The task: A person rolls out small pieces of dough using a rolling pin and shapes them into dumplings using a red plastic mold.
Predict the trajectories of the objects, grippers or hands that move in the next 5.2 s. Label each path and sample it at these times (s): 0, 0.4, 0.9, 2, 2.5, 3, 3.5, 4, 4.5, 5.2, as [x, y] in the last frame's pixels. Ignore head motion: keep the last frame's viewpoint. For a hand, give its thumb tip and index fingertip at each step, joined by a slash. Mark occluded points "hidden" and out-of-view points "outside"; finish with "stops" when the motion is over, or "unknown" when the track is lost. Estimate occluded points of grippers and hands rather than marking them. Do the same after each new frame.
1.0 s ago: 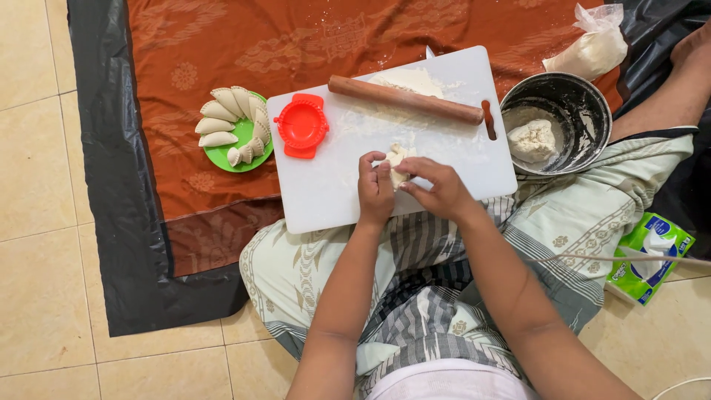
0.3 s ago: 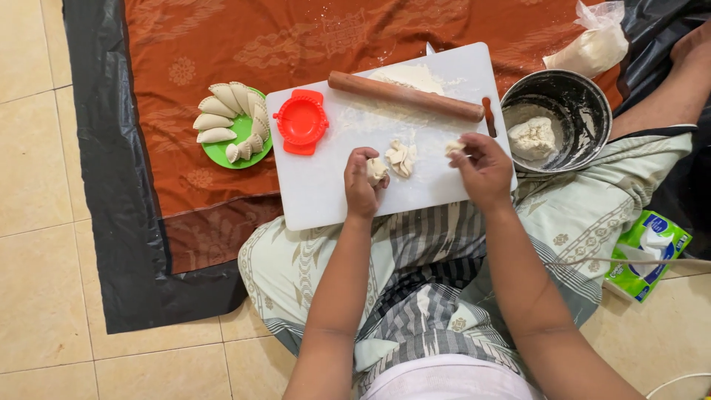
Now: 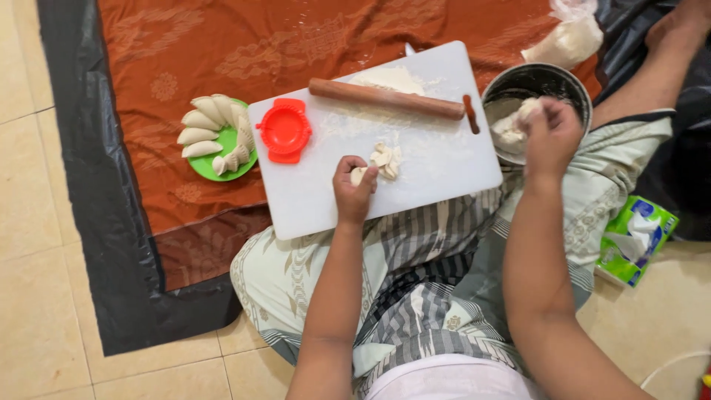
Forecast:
small lump of white dough: [359, 176] [362, 184] [360, 187] [350, 177] [360, 177] [398, 157] [359, 165] [349, 182] [340, 176] [343, 179]
left hand: [375, 167]/[365, 166] [356, 168]/[362, 161] [361, 169]/[365, 169] [333, 158]/[340, 154] [330, 160]/[350, 149] [354, 166]/[368, 151] [355, 169]/[350, 149] [337, 166]/[348, 175] [331, 162]/[331, 157] [321, 166]/[335, 163]
right hand: [533, 109]/[538, 101] [531, 126]/[540, 111] [512, 135]/[518, 110] [363, 181]/[352, 167] [360, 196]/[354, 167] [391, 153]/[393, 144] [392, 173]/[384, 139] [415, 143]/[394, 142] [418, 144]/[399, 144] [397, 159]/[385, 158]

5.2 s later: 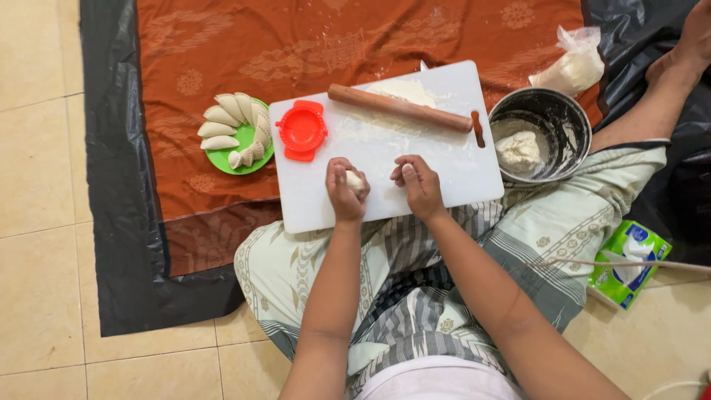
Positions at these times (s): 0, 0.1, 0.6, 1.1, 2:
small lump of white dough: [354, 180] [368, 172] [389, 194] stops
left hand: [336, 166]/[348, 165] [354, 171]/[356, 154] [382, 187]/[373, 159] [373, 177]/[362, 155] [380, 182]/[383, 176]
right hand: [407, 165]/[395, 164] [402, 170]/[392, 167] [389, 195]/[383, 186] [384, 204]/[388, 194] [395, 176]/[391, 173]

